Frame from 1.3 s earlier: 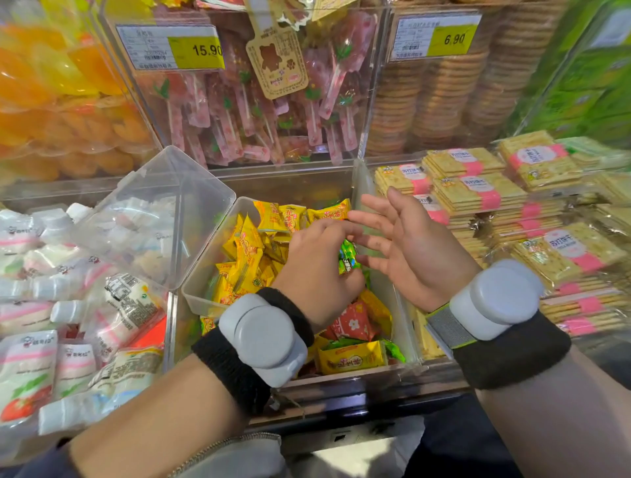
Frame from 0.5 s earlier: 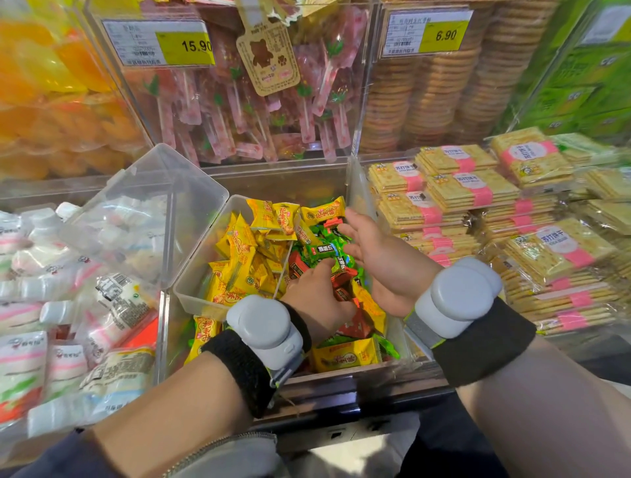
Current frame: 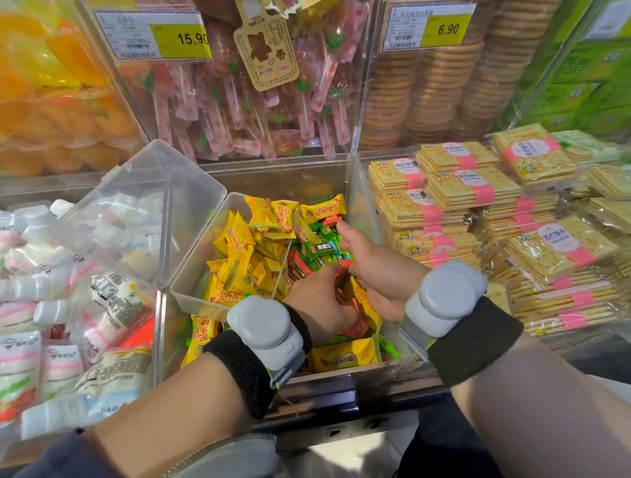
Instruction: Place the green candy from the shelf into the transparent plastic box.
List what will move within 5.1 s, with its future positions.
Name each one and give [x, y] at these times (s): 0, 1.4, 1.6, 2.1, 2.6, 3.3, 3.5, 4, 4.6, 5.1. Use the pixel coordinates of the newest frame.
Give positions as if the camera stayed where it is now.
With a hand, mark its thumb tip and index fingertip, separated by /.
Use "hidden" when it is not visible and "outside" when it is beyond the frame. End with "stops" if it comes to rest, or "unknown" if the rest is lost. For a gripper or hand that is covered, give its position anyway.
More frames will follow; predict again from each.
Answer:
transparent plastic box with hinged lid: [232, 258] [232, 258] [232, 258] [232, 258] [232, 258] [232, 258] [232, 258] [232, 258] [242, 261] [245, 261]
red wrapped candy: [341, 280] hidden hidden [326, 242] [318, 231] [253, 223] [238, 230] [254, 250] hidden hidden
left hand: [352, 306]/[344, 261] [343, 294]/[338, 248] [336, 285]/[341, 242] [322, 272]/[342, 227] [308, 258]/[333, 201] [248, 245]/[251, 190] [236, 243]/[239, 192] [295, 272]/[266, 208] [272, 257]/[265, 217] [270, 258]/[265, 225]
right hand: [335, 224]/[332, 239] [333, 227]/[324, 241] [338, 221]/[323, 234] [347, 206]/[319, 221] [331, 190]/[301, 202] [273, 188]/[247, 199] [275, 188]/[243, 200] [284, 212]/[272, 203] [281, 234]/[272, 233] [291, 262]/[273, 255]

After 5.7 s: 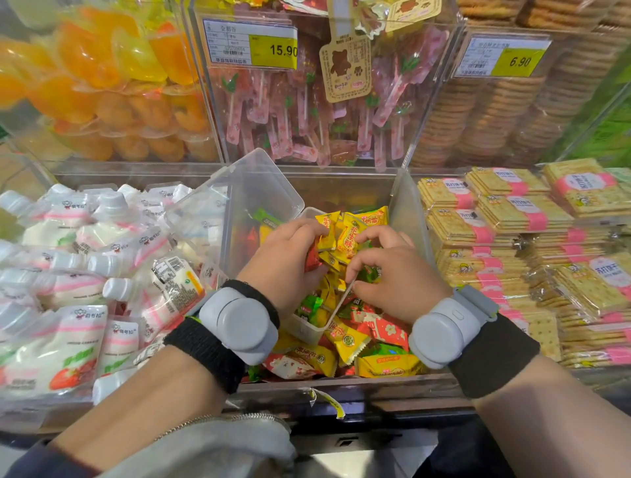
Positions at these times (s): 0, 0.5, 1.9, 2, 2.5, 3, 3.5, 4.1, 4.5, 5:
red wrapped candy: [313, 258] [315, 257] [305, 260] [306, 258] [302, 266] hidden hidden hidden [302, 263] [302, 263]
left hand: [325, 267]/[328, 226] [340, 280]/[335, 229] [308, 284]/[330, 226] [302, 268]/[325, 219] [304, 261]/[303, 253] [335, 254]/[338, 234] [346, 300]/[364, 243] [356, 298]/[368, 239] [372, 299]/[408, 274] [352, 341]/[377, 331]
right hand: [351, 281]/[346, 283] [362, 251]/[357, 219] [346, 241]/[346, 215] [335, 244]/[327, 212] [329, 252]/[332, 246] [374, 232]/[369, 218] [399, 242]/[395, 217] [408, 255]/[399, 239] [413, 278]/[398, 261] [400, 306]/[372, 291]

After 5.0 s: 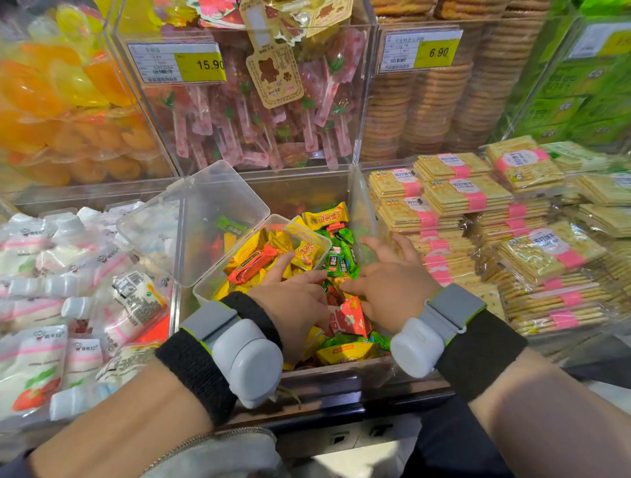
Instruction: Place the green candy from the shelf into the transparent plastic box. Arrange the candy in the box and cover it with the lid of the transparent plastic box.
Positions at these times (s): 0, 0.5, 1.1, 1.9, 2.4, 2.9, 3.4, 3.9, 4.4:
yellow wrapped candy: hidden hidden [342, 310] [285, 250] [256, 245] [246, 272] [253, 278] [233, 286] [232, 288]
yellow wrapped candy: hidden hidden [326, 304] [284, 243] [257, 237] [240, 247] [231, 251] stops
left hand: [309, 334]/[335, 323] [307, 326]/[339, 316] [345, 323]/[349, 283] [309, 248]/[299, 214] [284, 244]/[275, 205] [267, 248]/[244, 197] [239, 232]/[235, 213] [242, 243]/[241, 225] [236, 242]/[232, 213]
right hand: [357, 296]/[332, 285] [357, 300]/[340, 290] [353, 262]/[339, 252] [318, 239]/[300, 224] [294, 256]/[278, 226] [278, 259]/[278, 227] [276, 268]/[290, 247] [268, 263]/[277, 262] [275, 269]/[284, 268]

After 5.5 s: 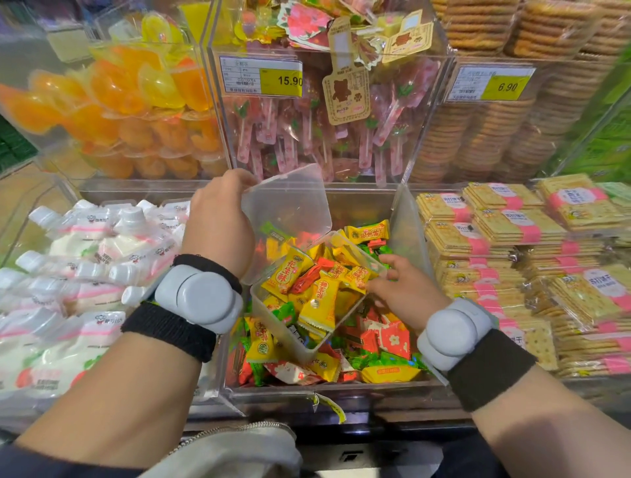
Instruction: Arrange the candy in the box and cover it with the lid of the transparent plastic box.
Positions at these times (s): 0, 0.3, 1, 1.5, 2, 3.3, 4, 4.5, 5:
transparent plastic box with hinged lid: [315, 291] [318, 294] [324, 286] [316, 285] [320, 284] [328, 282] [332, 284] [330, 280] [329, 277]
left hand: [221, 213]/[250, 180] [252, 209]/[288, 178] [283, 204]/[290, 166] [336, 267]/[325, 234] [361, 282]/[365, 253] [284, 235]/[274, 201] [298, 220]/[302, 227] [317, 275]/[277, 230] [322, 282]/[274, 225]
right hand: [366, 281]/[375, 251] [377, 291]/[384, 295] [384, 284]/[389, 288] [383, 277]/[385, 284] [386, 280]/[389, 284] [368, 223]/[374, 220] [371, 254]/[382, 236] [365, 269]/[360, 256] [362, 274]/[364, 246]

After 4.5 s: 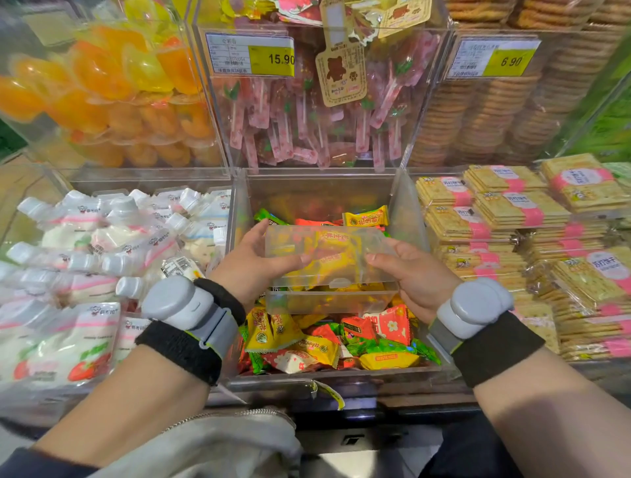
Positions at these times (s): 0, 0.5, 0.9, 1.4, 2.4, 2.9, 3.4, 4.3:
transparent plastic box with hinged lid: [327, 268] [326, 265] [326, 264] [324, 255] [322, 254] stops
left hand: [313, 263]/[273, 218] [318, 269]/[269, 213] [313, 266]/[265, 208] [313, 263]/[269, 212] [307, 248]/[261, 209] [315, 262]/[266, 211] [314, 258]/[267, 208] [314, 255]/[261, 203]
right hand: [362, 256]/[357, 243] [359, 261]/[362, 233] [358, 267]/[360, 232] [355, 260]/[364, 224] [355, 249]/[371, 221] [348, 267]/[355, 243] [346, 263]/[362, 237] [357, 245]/[379, 216]

